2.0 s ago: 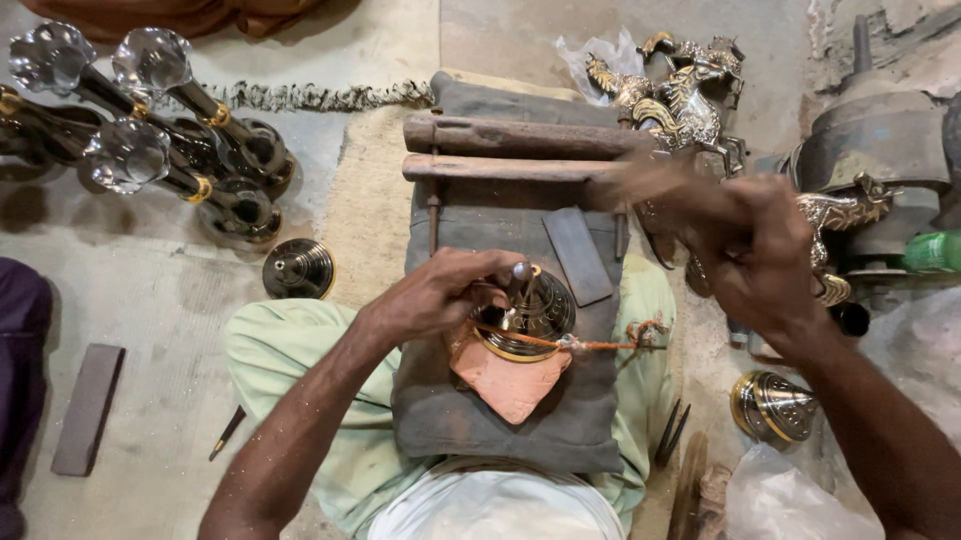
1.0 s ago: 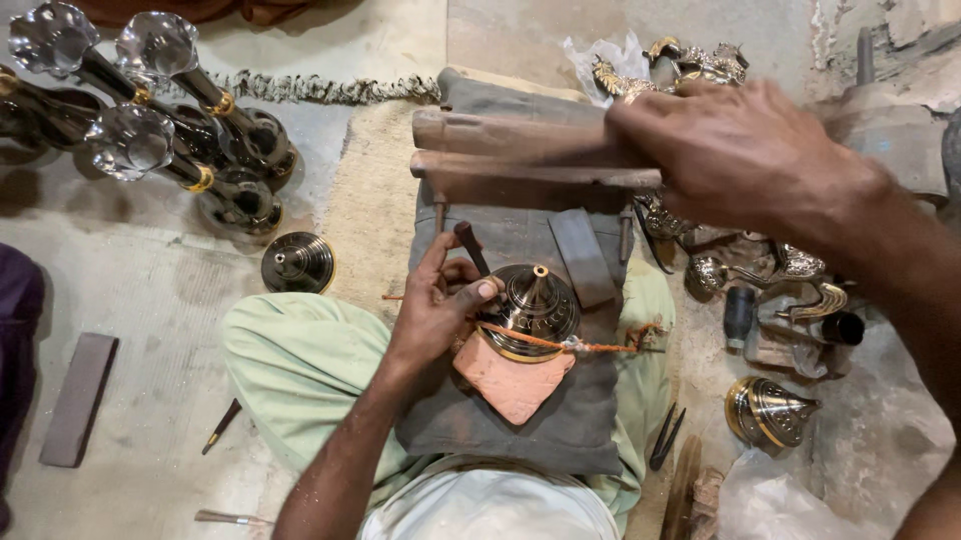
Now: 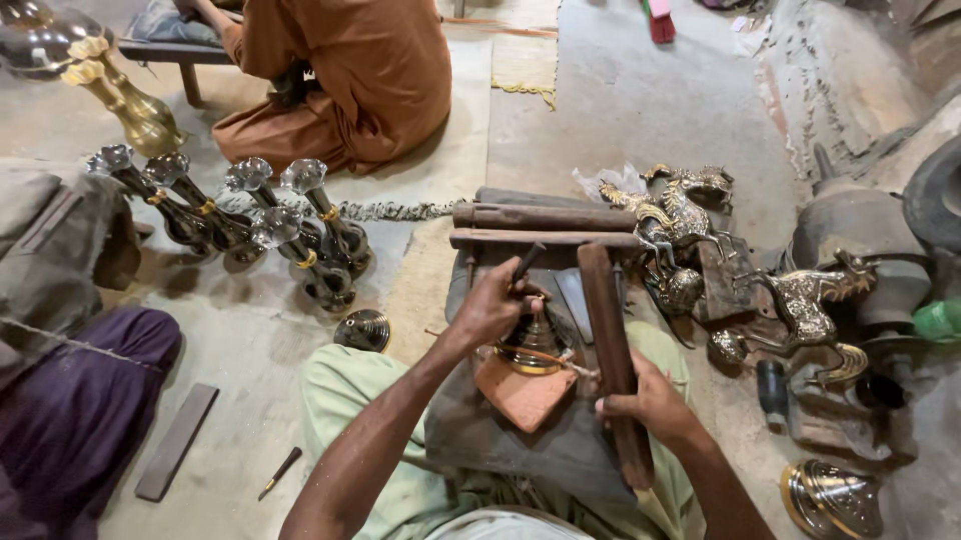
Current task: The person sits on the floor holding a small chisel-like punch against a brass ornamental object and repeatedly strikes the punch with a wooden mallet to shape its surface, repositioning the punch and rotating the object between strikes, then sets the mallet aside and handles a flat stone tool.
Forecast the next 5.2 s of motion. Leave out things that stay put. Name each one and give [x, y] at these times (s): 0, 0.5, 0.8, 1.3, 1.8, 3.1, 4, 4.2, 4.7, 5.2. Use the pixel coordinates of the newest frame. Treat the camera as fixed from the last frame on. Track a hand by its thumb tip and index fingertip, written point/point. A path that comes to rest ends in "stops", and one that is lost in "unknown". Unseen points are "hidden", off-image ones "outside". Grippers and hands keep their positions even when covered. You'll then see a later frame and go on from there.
wooden mallet stick: [614, 360] [622, 349] [601, 315] [564, 283] [591, 279] [581, 259] [734, 279] [708, 297] [610, 254] [624, 262]
small dark chisel punch: [526, 264] [494, 295] [513, 318] [521, 329] [532, 325] [516, 337] [569, 339] [559, 339] [516, 334] [516, 335]
left hand: [544, 301]/[524, 288] [498, 312]/[502, 296] [529, 337]/[520, 309] [535, 343]/[518, 318] [526, 348]/[538, 303] [530, 352]/[512, 318] [537, 356]/[579, 323] [525, 363]/[564, 322] [527, 357]/[515, 321] [523, 349]/[515, 320]
right hand: [595, 404]/[595, 358] [607, 395]/[607, 341] [607, 362]/[619, 310] [618, 306]/[588, 271] [637, 304]/[633, 258] [630, 266]/[618, 228] [674, 323]/[688, 319] [686, 319]/[693, 300] [665, 289]/[652, 241] [656, 268]/[643, 234]

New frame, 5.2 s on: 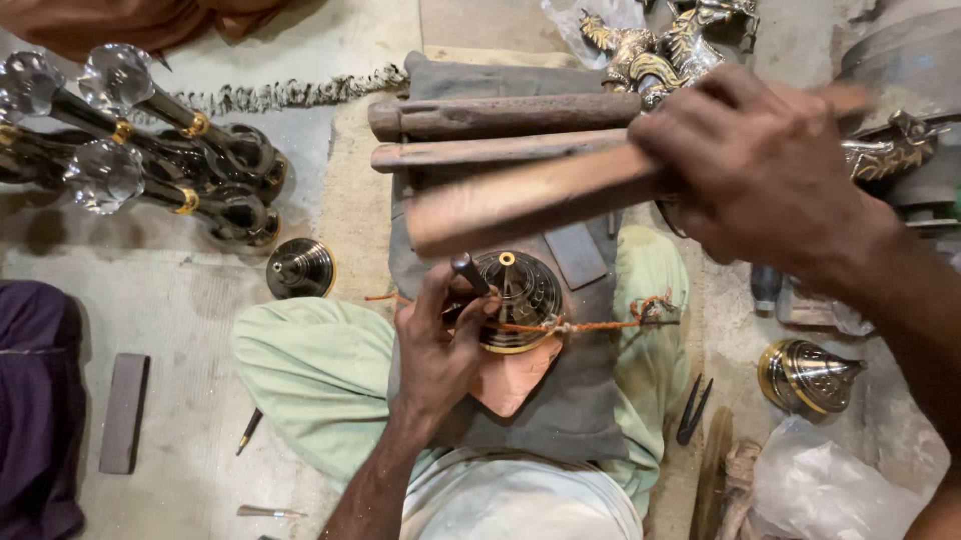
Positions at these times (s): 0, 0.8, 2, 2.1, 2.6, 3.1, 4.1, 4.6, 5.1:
wooden mallet stick: [616, 177] [653, 249] [582, 118] [616, 152] [648, 193] [635, 186] [565, 101] [608, 162] [769, 156]
small dark chisel punch: [475, 280] [510, 295] [468, 271] [466, 269] [502, 281] [495, 275] [461, 259] [477, 257] [509, 272]
left hand: [486, 296]/[471, 264] [481, 316]/[522, 276] [478, 290]/[463, 251] [473, 288]/[460, 245] [461, 300]/[503, 258] [460, 302]/[499, 259] [478, 287]/[462, 240] [482, 290]/[478, 242] [480, 292]/[519, 251]
right hand: [661, 182]/[647, 135] [709, 222]/[707, 202] [661, 168]/[630, 102] [675, 194]/[626, 108] [703, 203]/[690, 155] [694, 214]/[685, 162] [632, 167]/[600, 95] [688, 197]/[675, 167] [704, 218]/[743, 169]

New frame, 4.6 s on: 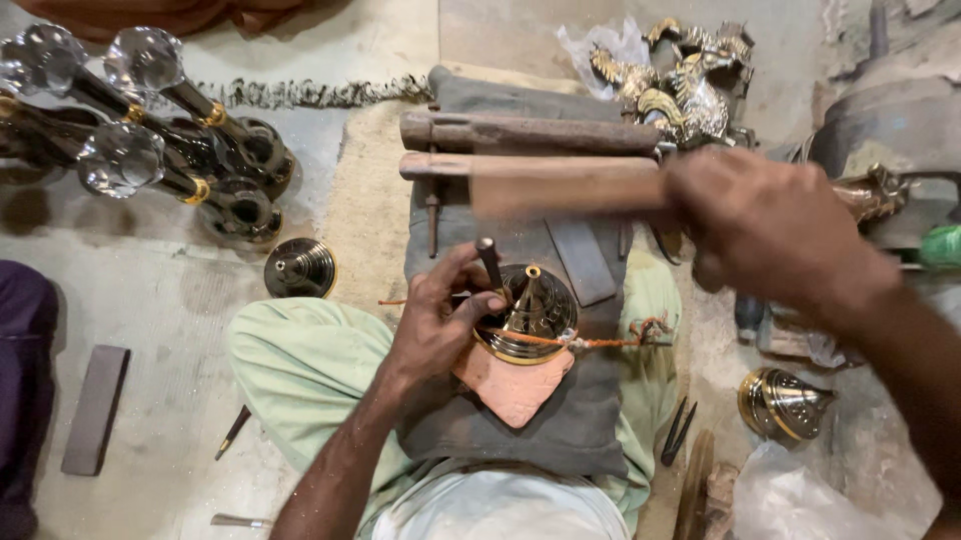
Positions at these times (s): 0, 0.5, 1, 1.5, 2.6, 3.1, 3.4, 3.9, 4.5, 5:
wooden mallet stick: [623, 187] [775, 195] [630, 169] [630, 173] [688, 194] [663, 201] [614, 135] [605, 148] [643, 179] [666, 205]
small dark chisel punch: [493, 268] [524, 285] [494, 259] [478, 261] [520, 273] [510, 262] [494, 243] [493, 241] [513, 246] [519, 264]
left hand: [496, 301]/[495, 254] [493, 302]/[537, 265] [493, 291]/[497, 242] [497, 293]/[484, 250] [502, 292]/[529, 252] [498, 282]/[517, 238] [500, 281]/[498, 221] [501, 276]/[499, 222] [506, 278]/[517, 221] [511, 287]/[533, 250]
right hand: [697, 227]/[686, 197] [711, 247]/[750, 204] [702, 227]/[687, 185] [694, 205]/[639, 151] [733, 222]/[737, 178] [720, 228]/[702, 170] [677, 186]/[662, 147] [671, 177]/[637, 124] [714, 207]/[679, 153] [715, 205]/[701, 172]

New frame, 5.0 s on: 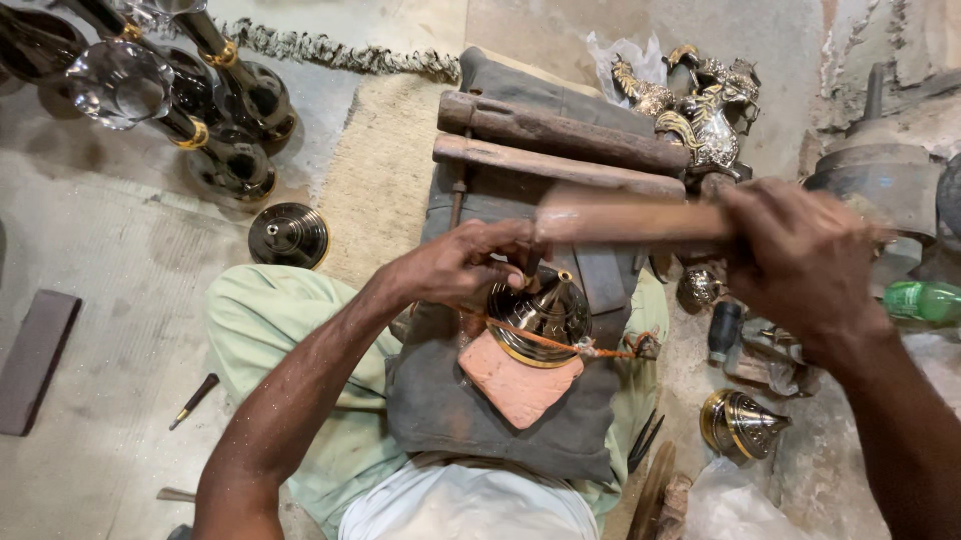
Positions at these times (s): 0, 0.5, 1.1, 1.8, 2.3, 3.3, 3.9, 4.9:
wooden mallet stick: [683, 224] [672, 227] [659, 197] [623, 283] [635, 291] [693, 312] [659, 294] [621, 279]
small dark chisel punch: [533, 262] [531, 252] [529, 243] [489, 274] [517, 296] [576, 341] [544, 296] [570, 304]
conical dark brass ornament: [542, 316] [542, 316] [542, 316] [542, 316] [539, 302] [539, 309] [562, 319] [562, 319]
left hand: [521, 284]/[549, 250] [519, 275]/[545, 232] [512, 275]/[531, 224] [488, 309]/[492, 252] [480, 301]/[497, 261] [537, 359]/[565, 327] [543, 327]/[553, 272] [532, 317]/[579, 280]
right hand: [729, 231]/[724, 197] [717, 253]/[723, 205] [714, 235]/[702, 189] [595, 335]/[611, 298] [607, 335]/[630, 294] [666, 343]/[693, 340] [628, 352]/[655, 316] [675, 328]/[673, 263]

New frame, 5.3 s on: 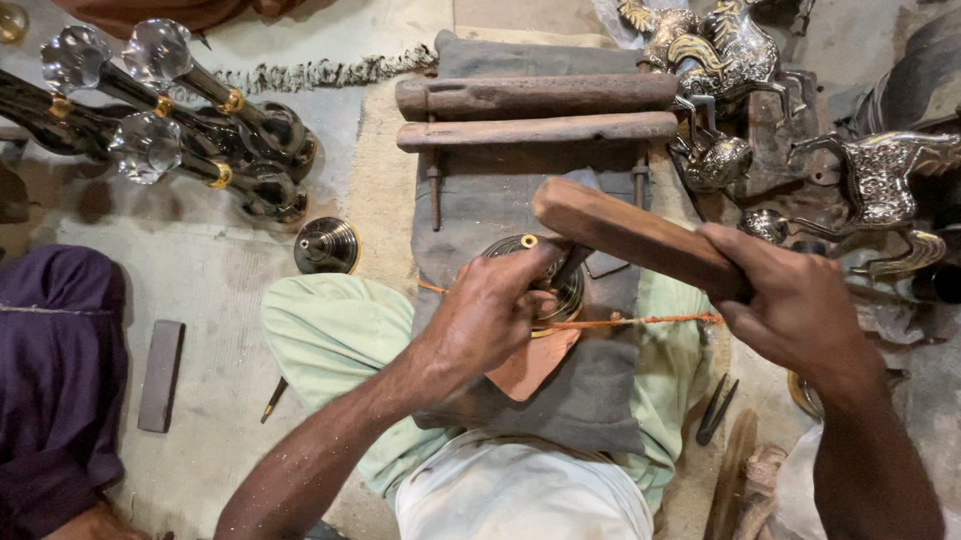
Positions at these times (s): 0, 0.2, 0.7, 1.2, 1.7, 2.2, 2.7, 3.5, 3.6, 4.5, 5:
wooden mallet stick: [661, 247] [695, 265] [690, 299] [750, 378] [722, 296] [712, 261] [720, 113] [677, 183] [695, 194] [707, 308] [789, 378]
small dark chisel punch: [568, 268] [578, 277] [583, 290] [606, 329] [597, 288] [573, 271] [537, 265] [553, 266] [555, 265] [576, 286] [588, 322]
left hand: [540, 289]/[565, 249] [554, 307]/[585, 253] [557, 315]/[605, 273] [564, 328]/[625, 316] [556, 313]/[610, 267] [534, 298]/[577, 257] [518, 293]/[534, 237] [527, 295]/[551, 240] [520, 298]/[556, 237] [538, 307]/[595, 260] [561, 339]/[611, 310]
right hand: [710, 295]/[705, 233] [710, 320]/[724, 256] [705, 343]/[728, 288] [682, 366]/[712, 343] [703, 335]/[748, 308] [749, 287]/[759, 240] [725, 210]/[743, 137] [740, 256]/[754, 179] [726, 266]/[761, 201] [723, 353]/[761, 308] [713, 372]/[738, 363]

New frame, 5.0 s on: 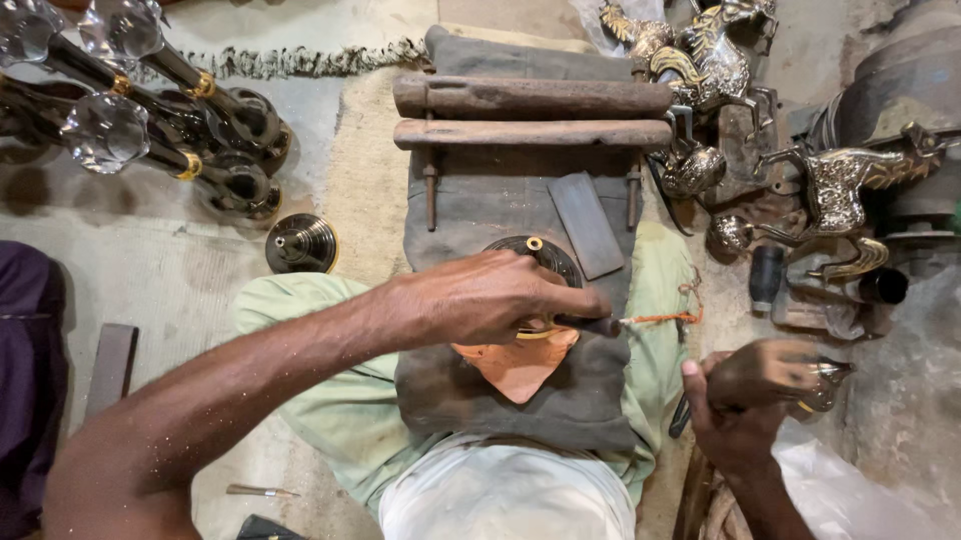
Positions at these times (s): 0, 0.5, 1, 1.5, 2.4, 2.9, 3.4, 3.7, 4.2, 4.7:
wooden mallet stick: [754, 375] [798, 344] [699, 249] [663, 185] [693, 346] stops
small dark chisel punch: [586, 324] [585, 312] [565, 274] [504, 266] [440, 299] [687, 338] [690, 339] [701, 315] [633, 251] [625, 239]
flat blue-grey whetstone: [586, 225] [586, 225] [586, 225] [586, 225] [586, 225] [586, 225] [598, 233] [604, 237] [592, 183] [588, 195]
left hand: [559, 342]/[608, 313] [555, 323]/[608, 302] [526, 298]/[574, 263] [516, 296]/[501, 240] [481, 309]/[474, 269] [567, 257]/[617, 231] [586, 258]/[616, 247] [590, 239]/[609, 233] [571, 171]/[572, 125] [575, 196]/[578, 136]
right hand: [685, 370]/[708, 361] [709, 346]/[756, 321] [726, 291]/[739, 245] [736, 207]/[714, 152] [692, 350]/[720, 331] [663, 328]/[672, 297] [671, 330]/[681, 309] [683, 310]/[698, 278] [619, 236]/[626, 211] [613, 227]/[617, 205]

